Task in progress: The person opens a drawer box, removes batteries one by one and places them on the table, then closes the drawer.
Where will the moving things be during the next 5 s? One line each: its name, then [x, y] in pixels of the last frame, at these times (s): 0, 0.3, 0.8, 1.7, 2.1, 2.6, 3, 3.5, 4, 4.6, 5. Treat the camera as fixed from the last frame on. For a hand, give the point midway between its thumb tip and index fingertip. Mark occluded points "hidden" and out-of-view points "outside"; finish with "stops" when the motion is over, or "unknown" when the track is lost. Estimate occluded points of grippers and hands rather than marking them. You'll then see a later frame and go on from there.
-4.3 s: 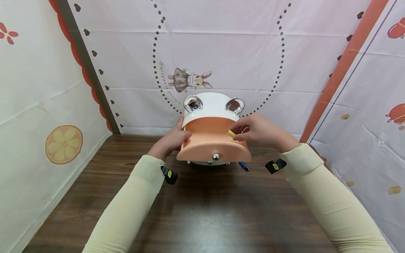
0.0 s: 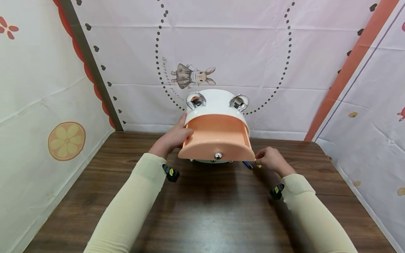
right hand: [253, 161] [254, 164] [253, 165] [254, 161] [255, 152] [251, 143] [246, 137] [242, 133] [229, 134] [220, 137] [216, 139]

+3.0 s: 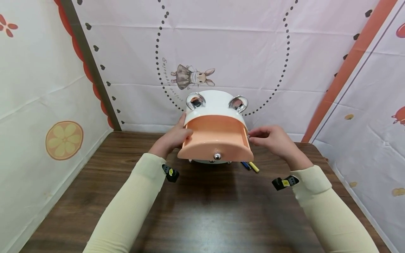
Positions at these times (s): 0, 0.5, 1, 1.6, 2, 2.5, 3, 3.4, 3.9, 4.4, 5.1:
right hand: [245, 138] [241, 133] [229, 134] [220, 138] [216, 140] [213, 147] [213, 150] [216, 151] [218, 146] [221, 144] [227, 136]

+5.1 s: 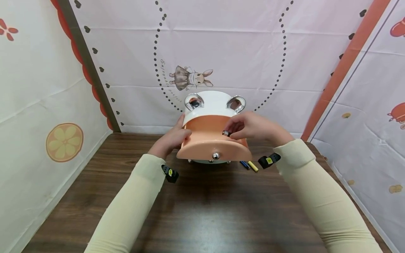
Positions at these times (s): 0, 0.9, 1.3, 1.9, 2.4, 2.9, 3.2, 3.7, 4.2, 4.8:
black and silver battery: [227, 133] [243, 132] [251, 134] [256, 140] [258, 146] [260, 151] [261, 154] [261, 159] [261, 163] [260, 166]
right hand: [225, 136] [242, 133] [248, 134] [255, 139] [256, 145] [259, 151] [259, 153] [259, 157] [258, 162] [258, 165]

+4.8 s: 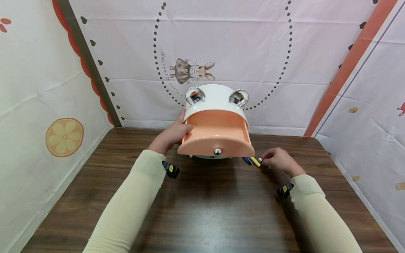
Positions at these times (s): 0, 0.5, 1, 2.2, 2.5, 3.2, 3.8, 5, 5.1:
right hand: [261, 161] [261, 164] [261, 164] [259, 147] [258, 144] [256, 144] [247, 153] [226, 158] [224, 158]

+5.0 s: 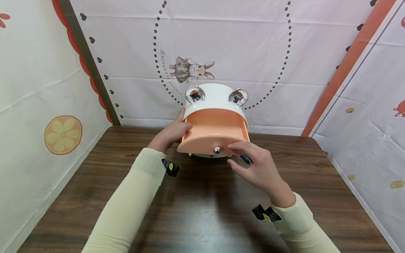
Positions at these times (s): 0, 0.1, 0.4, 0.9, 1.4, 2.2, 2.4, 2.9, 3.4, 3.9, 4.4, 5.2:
peach drawer with silver knob: [216, 136] [216, 136] [216, 136] [216, 136] [216, 136] [214, 127] [214, 124] [215, 121] stops
right hand: [226, 156] [224, 156] [219, 155] [213, 153] [212, 150] [211, 137] [210, 134] [210, 128] [210, 124] [210, 124] [212, 128] [214, 138]

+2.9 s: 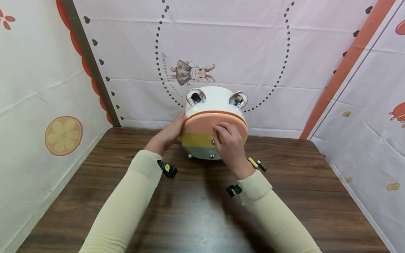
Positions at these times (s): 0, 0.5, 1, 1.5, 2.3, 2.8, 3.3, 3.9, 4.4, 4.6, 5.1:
right hand: [211, 129] [211, 125] [211, 125] [213, 130] [215, 140] [210, 141] [208, 141] [210, 143] [209, 148] [209, 150] [209, 156]

